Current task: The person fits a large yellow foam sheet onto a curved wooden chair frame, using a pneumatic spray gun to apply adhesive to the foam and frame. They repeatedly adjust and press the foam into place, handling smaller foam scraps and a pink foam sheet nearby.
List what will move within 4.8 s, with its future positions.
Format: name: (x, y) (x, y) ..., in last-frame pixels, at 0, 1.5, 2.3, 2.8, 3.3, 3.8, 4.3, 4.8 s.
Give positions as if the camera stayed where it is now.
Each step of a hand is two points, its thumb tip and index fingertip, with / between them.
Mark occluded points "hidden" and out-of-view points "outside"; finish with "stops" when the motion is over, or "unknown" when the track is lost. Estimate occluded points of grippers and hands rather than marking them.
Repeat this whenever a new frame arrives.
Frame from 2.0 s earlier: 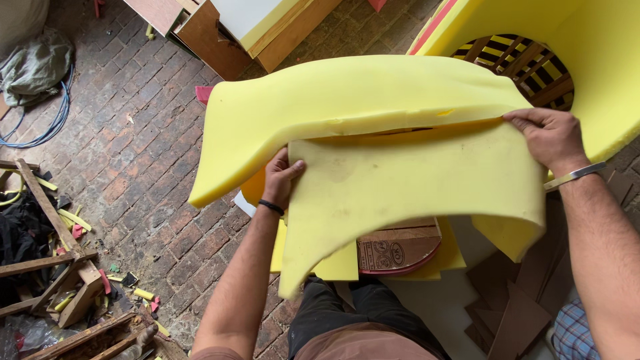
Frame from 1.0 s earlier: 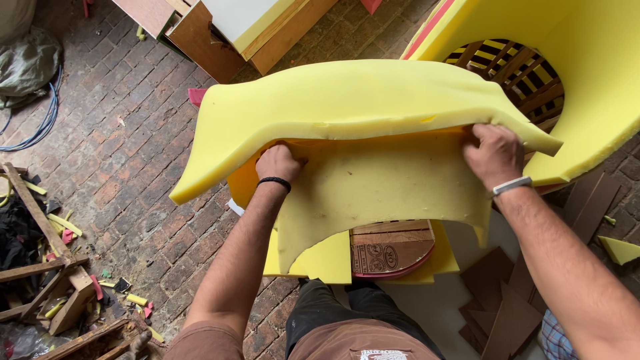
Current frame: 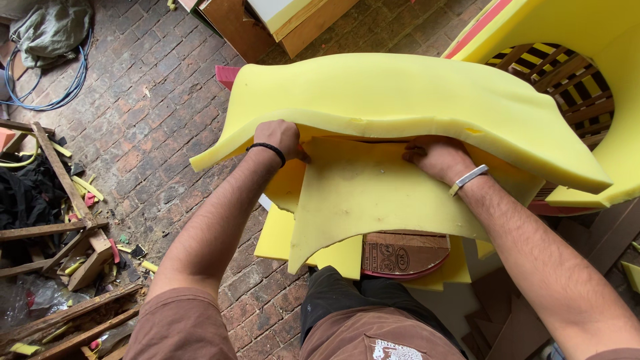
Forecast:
smaller yellow foam sheet with curved cutout: (385, 195) (436, 196) (423, 201) (413, 193) (410, 194) (421, 190) (418, 187) (416, 197)
large yellow foam sheet: (385, 98) (385, 98) (385, 98) (406, 119) (404, 119) (402, 118) (408, 112) (414, 108)
left hand: (304, 163)/(294, 143) (428, 194)/(424, 175) (521, 214)/(521, 172) (524, 168)/(517, 159) (521, 176)/(521, 165) (522, 178)/(522, 168) (506, 166)/(505, 150) (507, 154)/(504, 147)
right hand: (405, 157)/(409, 151) (548, 159)/(554, 168) (569, 162)/(563, 161) (585, 171)/(566, 154) (574, 166)/(561, 161) (558, 157)/(547, 153) (566, 134)/(551, 130) (531, 179)/(537, 180)

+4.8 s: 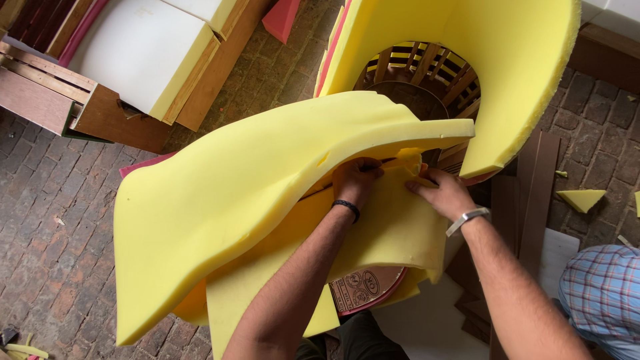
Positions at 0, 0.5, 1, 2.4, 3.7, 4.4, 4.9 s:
smaller yellow foam sheet with curved cutout: (325, 238) (346, 230) (332, 230) (331, 237) hidden hidden hidden
large yellow foam sheet: (265, 178) (265, 178) (265, 178) (224, 192) hidden hidden hidden
left hand: (380, 172)/(377, 166) (376, 171)/(376, 163) (305, 227)/(295, 233) (245, 247)/(252, 231) outside outside outside
right hand: (411, 184)/(420, 179) (407, 167)/(422, 153) (359, 193)/(375, 184) (245, 257)/(253, 229) outside outside outside

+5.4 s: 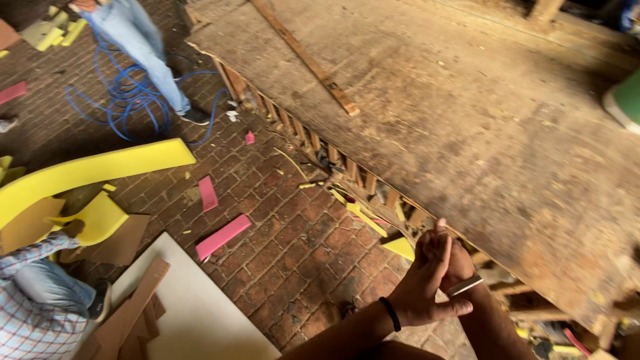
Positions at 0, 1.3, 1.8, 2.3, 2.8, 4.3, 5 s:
metal spray gun with blue hose: hidden (118, 39) (150, 43) (249, 78) (343, 102) outside outside
left hand: (467, 309)/(441, 235) (155, 77)/(113, 64) (173, 58)/(130, 33) (228, 63)/(214, 48) (340, 102)/(307, 58) (614, 312)/(604, 288) (572, 335)/(555, 316)
right hand: (441, 221)/(426, 236) (262, 105)/(261, 113) (253, 121)/(254, 127) (260, 137)/(274, 132) (306, 156)/(310, 152) outside outside

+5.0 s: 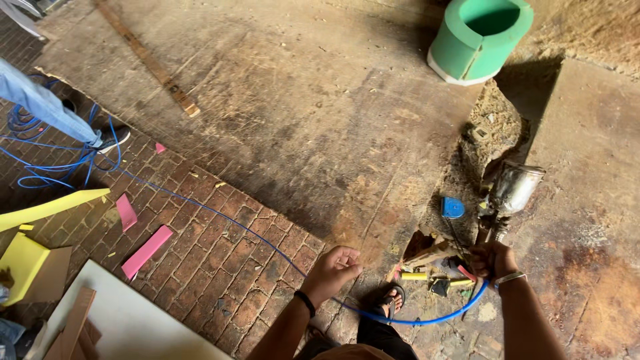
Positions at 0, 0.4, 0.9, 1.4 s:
metal spray gun with blue hose: (510, 195) (500, 206) stops
left hand: (361, 268)/(358, 255) (312, 295)/(315, 282) (251, 284)/(263, 264) (317, 220)/(327, 210)
right hand: (476, 240)/(470, 247) (435, 282)/(411, 263) (318, 269)/(316, 235) (430, 147)/(397, 135)

